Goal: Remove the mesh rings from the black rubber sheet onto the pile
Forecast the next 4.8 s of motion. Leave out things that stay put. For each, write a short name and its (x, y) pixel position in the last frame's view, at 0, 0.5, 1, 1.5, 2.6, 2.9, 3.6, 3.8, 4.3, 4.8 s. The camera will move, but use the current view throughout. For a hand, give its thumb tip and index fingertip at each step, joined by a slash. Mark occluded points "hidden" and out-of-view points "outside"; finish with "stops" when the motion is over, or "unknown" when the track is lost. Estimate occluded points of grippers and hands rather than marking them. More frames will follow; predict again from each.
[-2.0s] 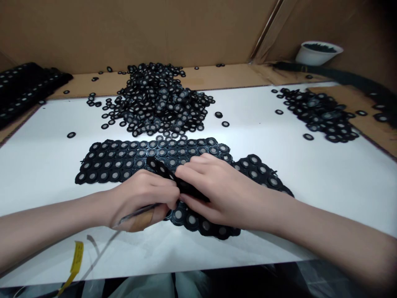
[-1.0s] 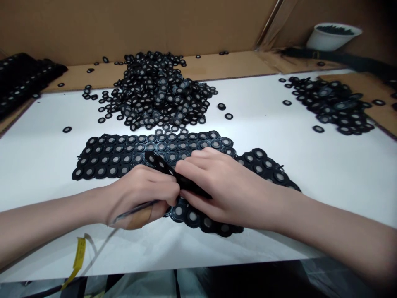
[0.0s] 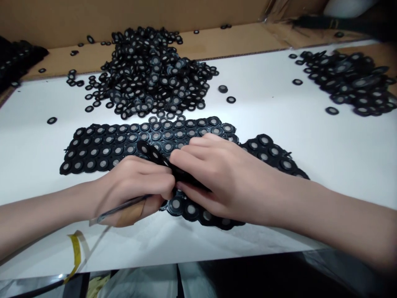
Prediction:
blue pen-shaped tool: (127, 204) (127, 203) (134, 202) (134, 200) (135, 200) (136, 200) (134, 200) (132, 198) (121, 193) (118, 202)
left hand: (160, 194)/(165, 207) (160, 193)/(162, 208) (160, 196)/(163, 207) (159, 198)/(162, 208) (159, 197)/(162, 207) (159, 197)/(161, 207) (158, 196)/(161, 208) (158, 197)/(161, 208) (157, 198)/(148, 209) (147, 206)/(147, 221)
right hand: (183, 180)/(186, 181) (182, 182)/(186, 182) (178, 183)/(186, 182) (178, 183)/(182, 181) (178, 184)/(187, 182) (179, 184)/(186, 182) (181, 185)/(189, 180) (181, 185)/(186, 179) (175, 189)/(188, 178) (176, 209)/(185, 179)

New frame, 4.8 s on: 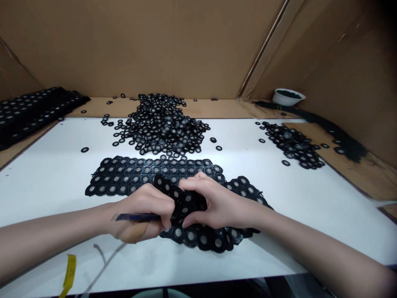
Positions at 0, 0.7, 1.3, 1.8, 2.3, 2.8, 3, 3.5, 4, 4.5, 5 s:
blue pen-shaped tool: (142, 218) (143, 218) (145, 224) (145, 210) (146, 210) (146, 211) (147, 210) (144, 196) (143, 193) (146, 200) (144, 217)
left hand: (162, 224)/(162, 235) (166, 225)/(164, 237) (173, 232)/(160, 237) (169, 219)/(159, 229) (171, 217)/(161, 227) (170, 215)/(162, 227) (172, 216)/(163, 228) (171, 211)/(162, 215) (169, 212)/(159, 212) (173, 209)/(167, 213) (165, 212)/(161, 222)
right hand: (181, 230)/(189, 205) (181, 229)/(188, 205) (182, 227)/(187, 206) (180, 229)/(195, 204) (180, 227)/(194, 206) (180, 226)/(194, 207) (181, 227)/(194, 208) (181, 199)/(182, 196) (184, 202)/(191, 200) (186, 202)/(191, 204) (189, 199)/(193, 203)

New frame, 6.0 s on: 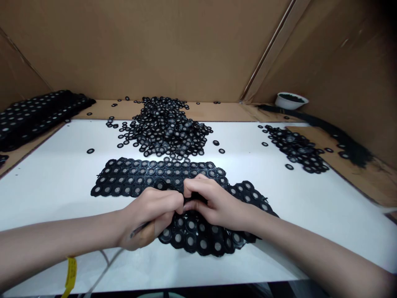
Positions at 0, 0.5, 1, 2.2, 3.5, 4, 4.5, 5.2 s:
blue pen-shaped tool: (146, 224) (144, 227) (138, 215) (137, 210) (137, 221) (139, 221) (140, 227) (142, 233)
left hand: (173, 213)/(178, 220) (172, 215)/(175, 221) (166, 201)/(171, 213) (166, 196)/(171, 208) (165, 222)/(167, 235) (165, 221)/(172, 237) (168, 232)/(171, 244) (165, 236)/(175, 250)
right hand: (191, 203)/(194, 206) (189, 202)/(191, 205) (185, 223)/(182, 201) (193, 226)/(195, 200) (186, 218)/(187, 189) (189, 219)/(189, 190) (189, 223)/(188, 193) (190, 228)/(187, 196)

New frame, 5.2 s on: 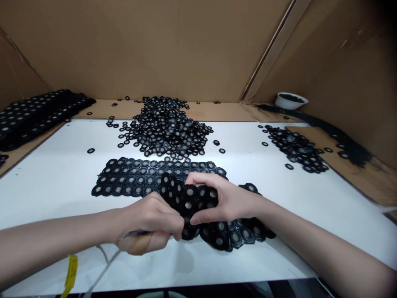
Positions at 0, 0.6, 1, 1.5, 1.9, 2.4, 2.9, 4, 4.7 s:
blue pen-shaped tool: (144, 233) (145, 233) (146, 231) (147, 231) (148, 231) (150, 228) stops
left hand: (166, 235)/(177, 249) (170, 236)/(179, 247) (171, 231)/(179, 242) (171, 233)/(179, 242) (172, 232)/(180, 243) (173, 230)/(181, 238) stops

